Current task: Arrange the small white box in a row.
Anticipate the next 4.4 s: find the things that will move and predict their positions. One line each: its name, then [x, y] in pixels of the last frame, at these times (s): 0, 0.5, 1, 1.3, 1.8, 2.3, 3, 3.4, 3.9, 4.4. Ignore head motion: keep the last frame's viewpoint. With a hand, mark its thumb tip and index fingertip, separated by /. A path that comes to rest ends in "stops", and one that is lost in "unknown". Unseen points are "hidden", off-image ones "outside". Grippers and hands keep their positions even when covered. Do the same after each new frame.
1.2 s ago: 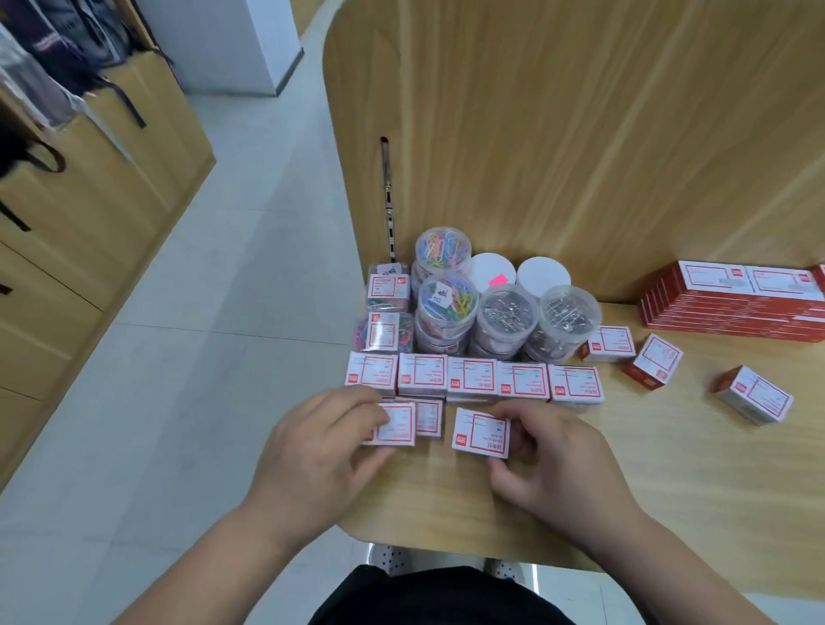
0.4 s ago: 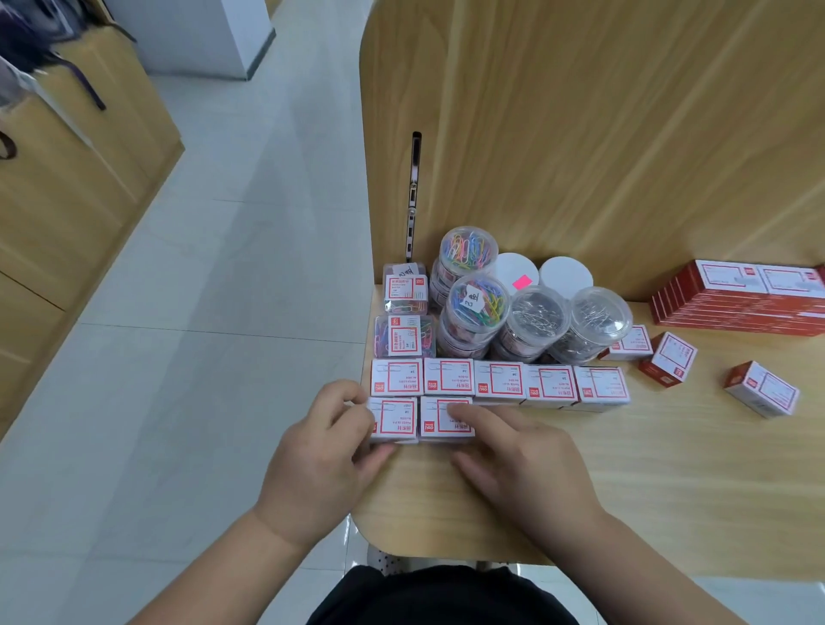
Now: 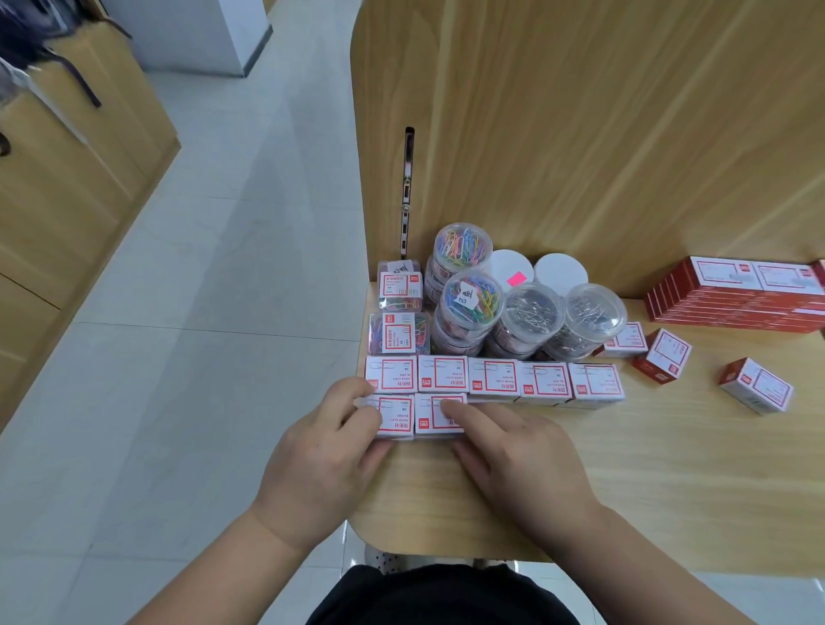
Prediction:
small white and red box: [665, 354] [665, 354] [670, 354] [673, 354] [664, 456] [520, 458] [490, 422] [480, 419] [488, 422] [488, 422]
small white and red box: [758, 385] [758, 385] [756, 385] [762, 388] [744, 447] [605, 476] [563, 432] [544, 422] stops
small white and red box: [624, 338] [624, 338] [624, 338] [624, 338] [624, 338] [624, 338] [624, 338] [624, 338] [617, 339] [629, 407]
left hand: [386, 432]/[367, 428] [586, 437]/[557, 382] [701, 371]/[672, 331] [709, 371]/[669, 340] [687, 492]/[660, 459] [536, 500]/[504, 452] [458, 476]/[465, 470] [463, 466]/[469, 460] [490, 430]/[475, 431] [452, 459]/[414, 388]
right hand: [454, 441]/[446, 403] [650, 399]/[649, 372] [736, 405]/[743, 361] [750, 406]/[742, 373] [740, 470]/[719, 428] [620, 499]/[596, 448] [574, 459]/[570, 426] [560, 448]/[552, 417] [615, 360]/[616, 324] [631, 437]/[651, 412]

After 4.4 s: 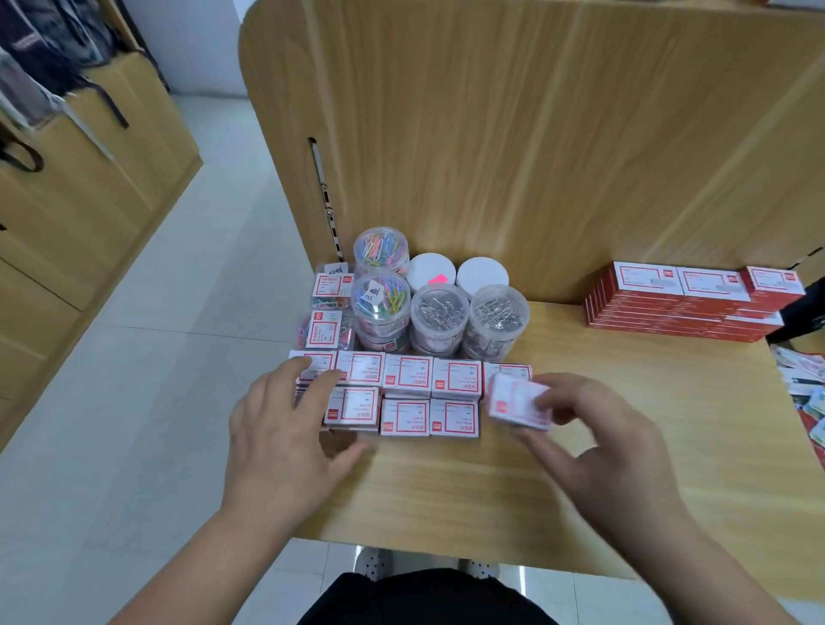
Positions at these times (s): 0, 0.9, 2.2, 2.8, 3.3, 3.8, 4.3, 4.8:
small white and red box: [454, 417] [454, 417] [346, 369] [353, 369] [349, 370] [305, 366] [327, 348] [310, 361]
small white and red box: [520, 402] [403, 409] stops
small white and red box: [508, 374] [508, 374] [508, 374] [509, 382] [491, 440] [455, 414] [447, 412] [443, 413]
left hand: [366, 451]/[333, 381] [386, 445]/[378, 388] [333, 433]/[300, 374] [361, 401]/[344, 341] [355, 394]/[337, 343] [301, 387]/[300, 345] [317, 369]/[319, 326] [313, 390]/[304, 328]
right hand: [523, 433]/[541, 408] [468, 453]/[469, 425] [352, 393]/[358, 376] [505, 427]/[533, 386] [497, 467]/[516, 442] [460, 452]/[497, 447] [419, 412]/[442, 401] [409, 409]/[435, 398]

